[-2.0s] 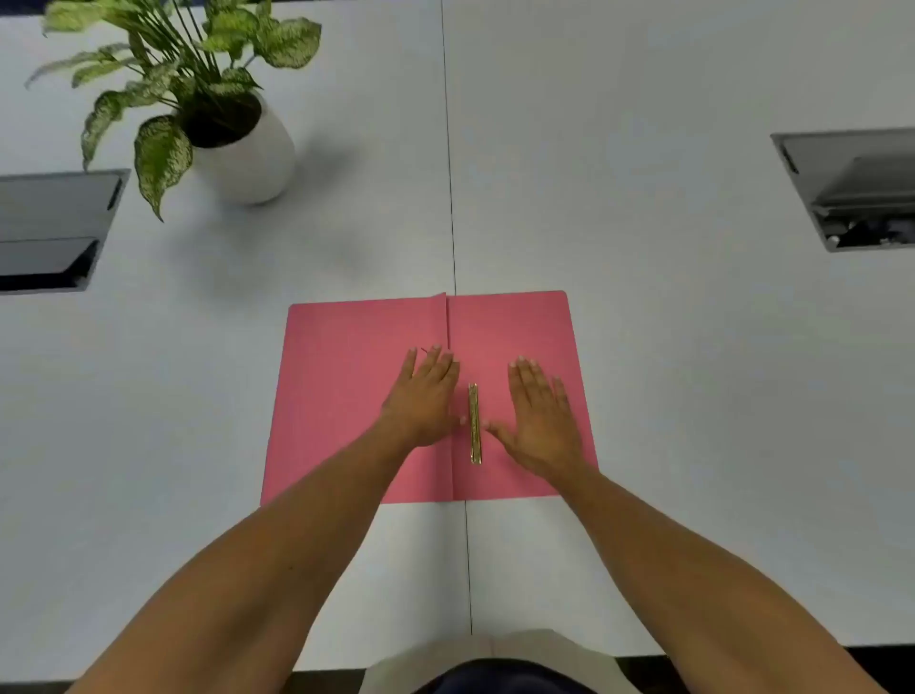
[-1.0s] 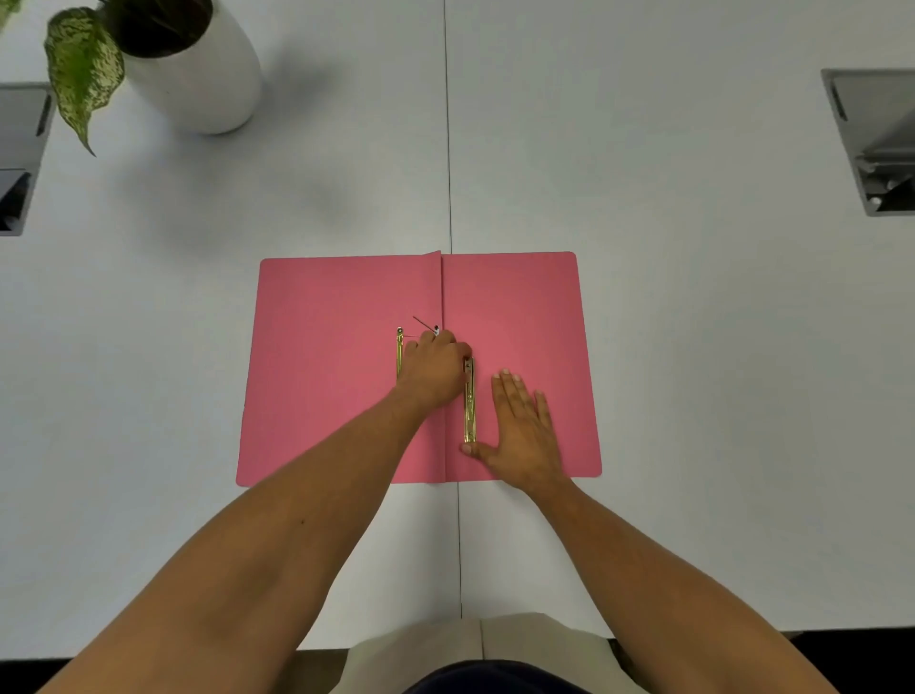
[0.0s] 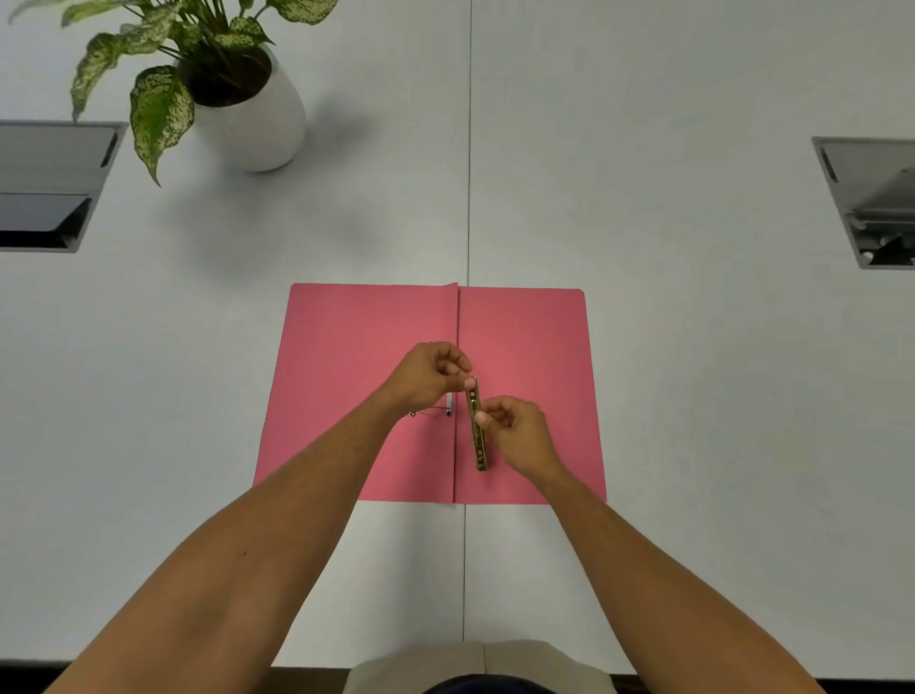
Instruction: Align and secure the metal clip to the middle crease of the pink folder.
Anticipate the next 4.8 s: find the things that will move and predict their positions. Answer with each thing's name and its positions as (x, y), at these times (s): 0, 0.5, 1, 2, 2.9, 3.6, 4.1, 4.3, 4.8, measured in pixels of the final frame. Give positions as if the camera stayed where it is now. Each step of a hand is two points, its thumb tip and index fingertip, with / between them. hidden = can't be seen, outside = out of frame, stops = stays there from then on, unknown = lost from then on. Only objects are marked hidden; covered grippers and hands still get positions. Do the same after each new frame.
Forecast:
gold metal clip bar: (478, 425) (459, 396) (449, 383) stops
left hand: (472, 385)/(469, 371) (418, 412)/(426, 394) (442, 412)/(446, 405) (444, 420)/(447, 409) (440, 356)/(447, 343) (441, 363)/(457, 356) (445, 357)/(457, 355) stops
right hand: (477, 418)/(476, 411) (464, 391)/(461, 388) (454, 376)/(452, 375) stops

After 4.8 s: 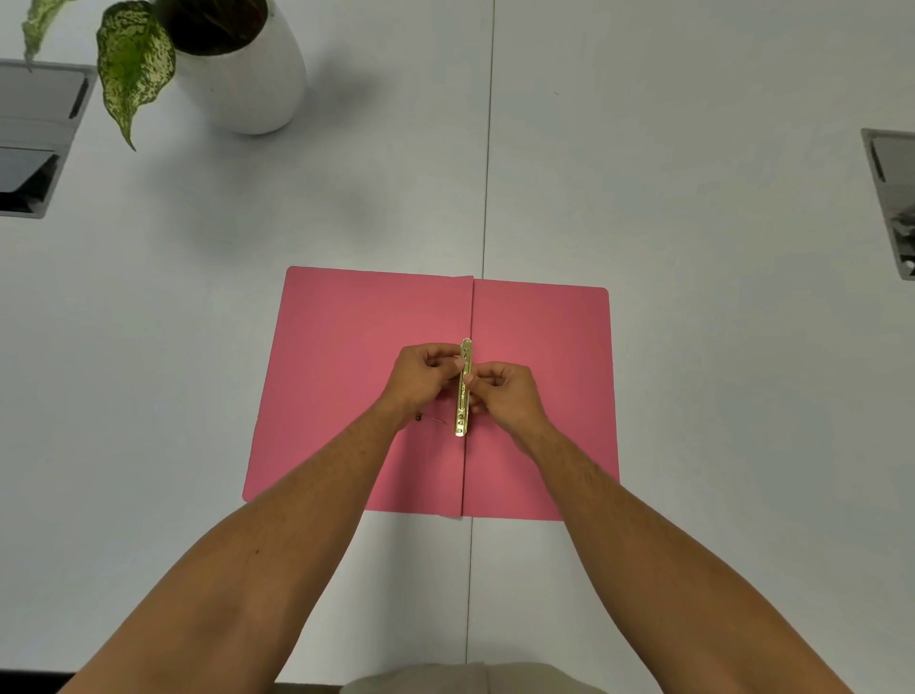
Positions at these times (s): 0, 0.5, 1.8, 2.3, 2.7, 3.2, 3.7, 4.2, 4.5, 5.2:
left hand: (461, 365)/(465, 355) (460, 374)/(460, 352) (462, 375)/(455, 372) stops
right hand: (466, 378)/(464, 377) (462, 378)/(465, 378) (465, 353)/(464, 352) (462, 353)/(459, 350) (462, 351)/(466, 348) (464, 350)/(470, 347) (479, 368)/(474, 341) (461, 426)/(458, 420) (465, 435)/(461, 440) (470, 436)/(459, 429)

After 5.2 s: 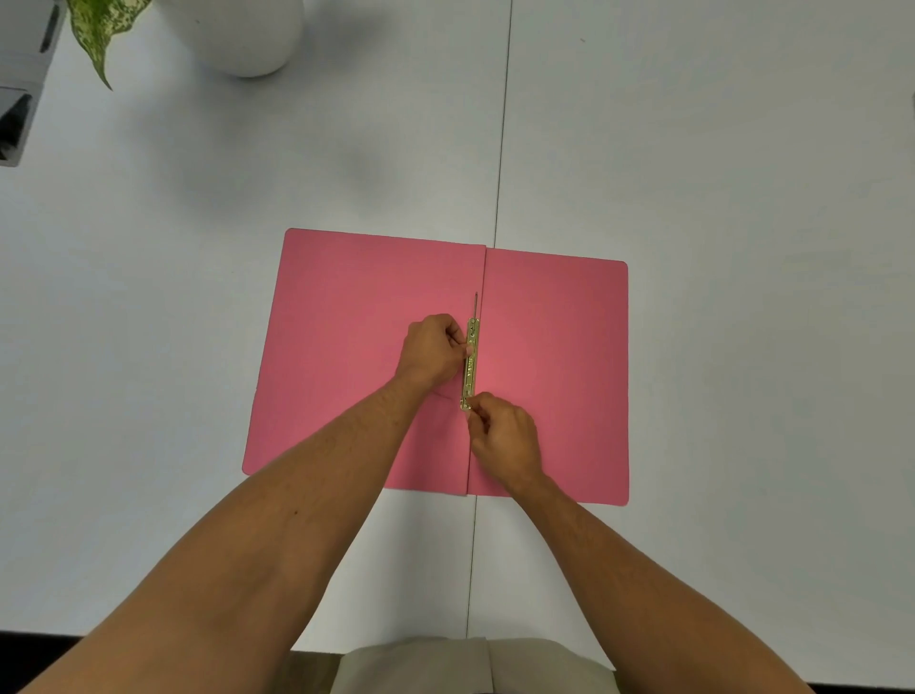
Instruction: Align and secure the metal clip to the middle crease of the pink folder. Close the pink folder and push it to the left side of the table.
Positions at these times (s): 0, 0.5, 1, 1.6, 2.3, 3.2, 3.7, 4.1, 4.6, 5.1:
pink folder: (446, 366) (446, 366) (446, 366) (446, 366) (446, 366) (446, 366) (453, 370) (461, 371) (511, 379) (557, 365)
left hand: (470, 351)/(462, 345) (470, 351)/(461, 345) (469, 351)/(461, 346) (470, 351)/(460, 346) (468, 350)/(459, 346) (353, 376)/(278, 363) (334, 374)/(263, 363) (325, 352)/(303, 331) (408, 281)/(459, 314) (497, 378)/(473, 366)
right hand: (477, 413)/(466, 406) (473, 411)/(471, 393) (485, 443)/(473, 425) (488, 436)/(480, 427) (470, 437)/(465, 432) (471, 431)/(473, 384) (475, 430)/(478, 383) (477, 430)/(490, 378) (497, 424)/(488, 391) (708, 375)/(656, 373)

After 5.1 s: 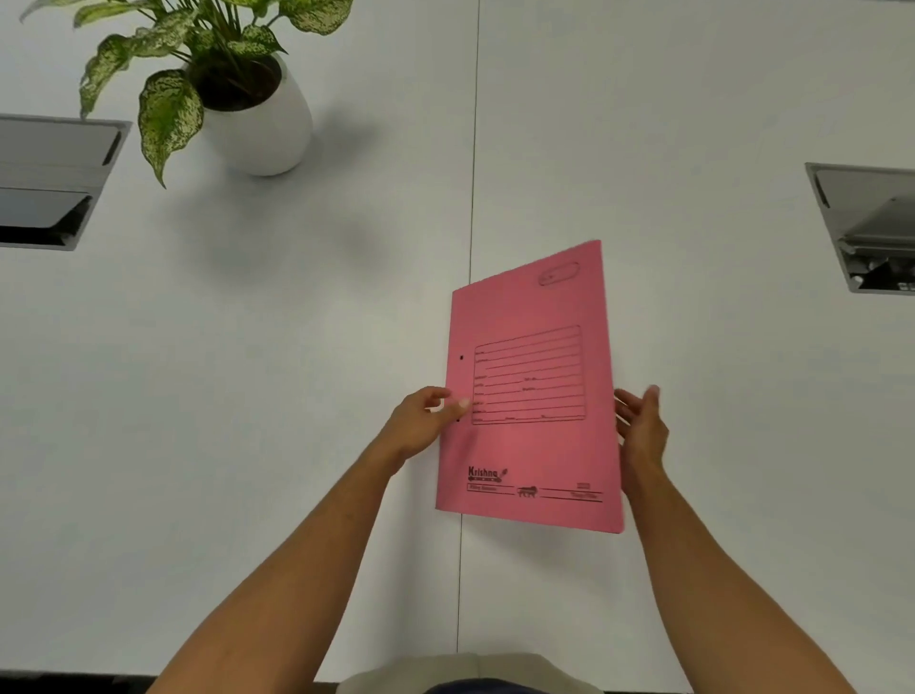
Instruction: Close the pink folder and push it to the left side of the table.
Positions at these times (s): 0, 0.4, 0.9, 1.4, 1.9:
pink folder: (529, 393) (526, 408) (502, 375) (431, 296) (405, 240)
left hand: (469, 397)/(452, 393) (468, 423)/(442, 404) (438, 400)/(433, 381) (360, 301)/(356, 276) (342, 236)/(342, 209)
right hand: (651, 389)/(612, 393) (588, 429)/(598, 407) (562, 407)/(582, 384) (492, 321)/(496, 305) (462, 246)/(473, 232)

